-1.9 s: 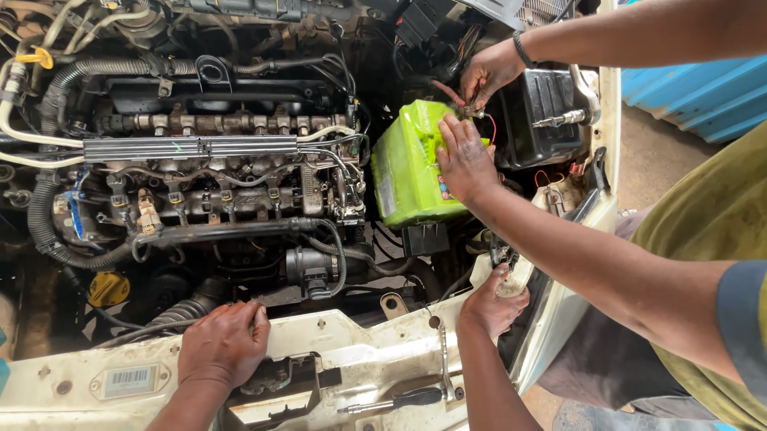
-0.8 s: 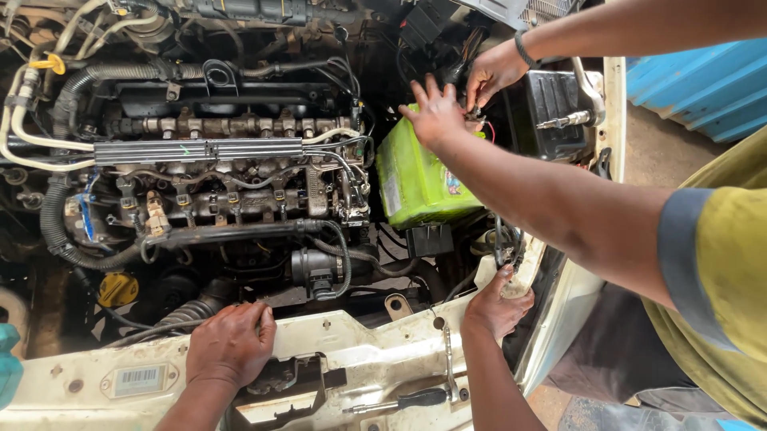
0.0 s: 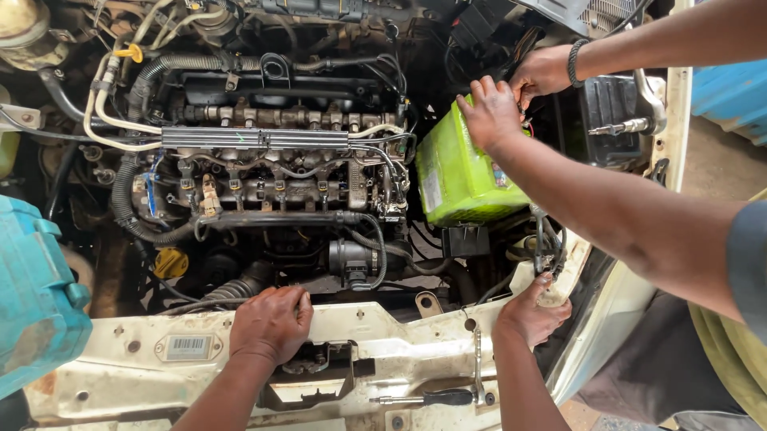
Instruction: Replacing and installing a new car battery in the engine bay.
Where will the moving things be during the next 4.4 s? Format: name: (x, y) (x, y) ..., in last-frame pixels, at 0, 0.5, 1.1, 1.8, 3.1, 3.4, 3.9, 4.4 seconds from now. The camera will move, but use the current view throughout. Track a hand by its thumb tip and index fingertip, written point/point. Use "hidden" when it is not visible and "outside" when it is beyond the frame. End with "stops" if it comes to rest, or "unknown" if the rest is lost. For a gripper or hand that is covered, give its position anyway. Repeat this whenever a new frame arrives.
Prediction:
right hand: (547, 273)/(567, 301) (538, 299)/(522, 288) (519, 288)/(512, 262) (550, 274)/(573, 302) stops

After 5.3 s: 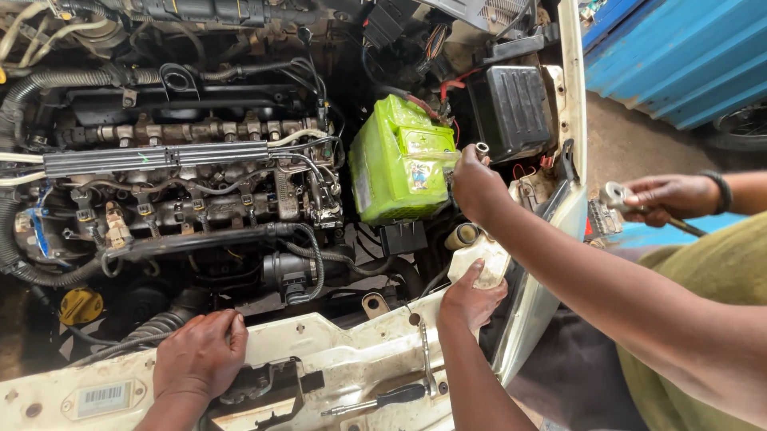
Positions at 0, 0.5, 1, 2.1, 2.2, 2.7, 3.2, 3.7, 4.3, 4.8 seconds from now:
left hand: (237, 319)/(235, 320) (236, 320)/(233, 322) (241, 326)/(235, 330) (242, 323)/(235, 329) (242, 324)/(235, 331) (242, 328)/(234, 335) (238, 328)/(230, 336) (233, 319)/(228, 315) (242, 321)/(235, 325) (238, 322)/(231, 332)
right hand: (481, 260)/(504, 281) (478, 261)/(502, 282) (467, 206)/(476, 203) (478, 263)/(501, 285) (479, 264)/(502, 286) (480, 267)/(505, 289) (475, 261)/(499, 280) (638, 207)/(624, 196) (470, 261)/(495, 278) (479, 261)/(502, 283)

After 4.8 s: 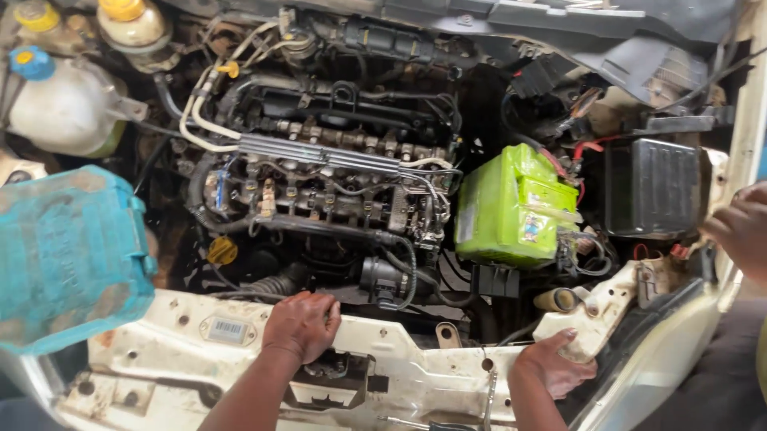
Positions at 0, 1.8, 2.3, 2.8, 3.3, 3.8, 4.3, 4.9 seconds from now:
right hand: (574, 330)/(595, 364) (760, 169)/(718, 168) outside/(736, 219) (754, 259)/(731, 268) (563, 367)/(568, 355) (570, 313)/(582, 299) (567, 321)/(578, 305) (561, 322)/(572, 304)

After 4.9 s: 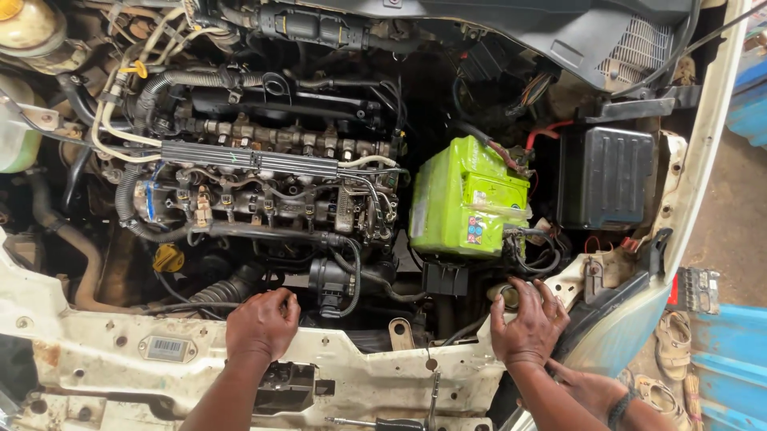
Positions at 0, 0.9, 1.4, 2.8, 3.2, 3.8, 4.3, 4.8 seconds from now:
left hand: (292, 297)/(287, 298) (293, 295)/(288, 297) (292, 294)/(288, 298) (295, 294)/(289, 295) (295, 293)/(289, 294) (296, 286)/(290, 283) stops

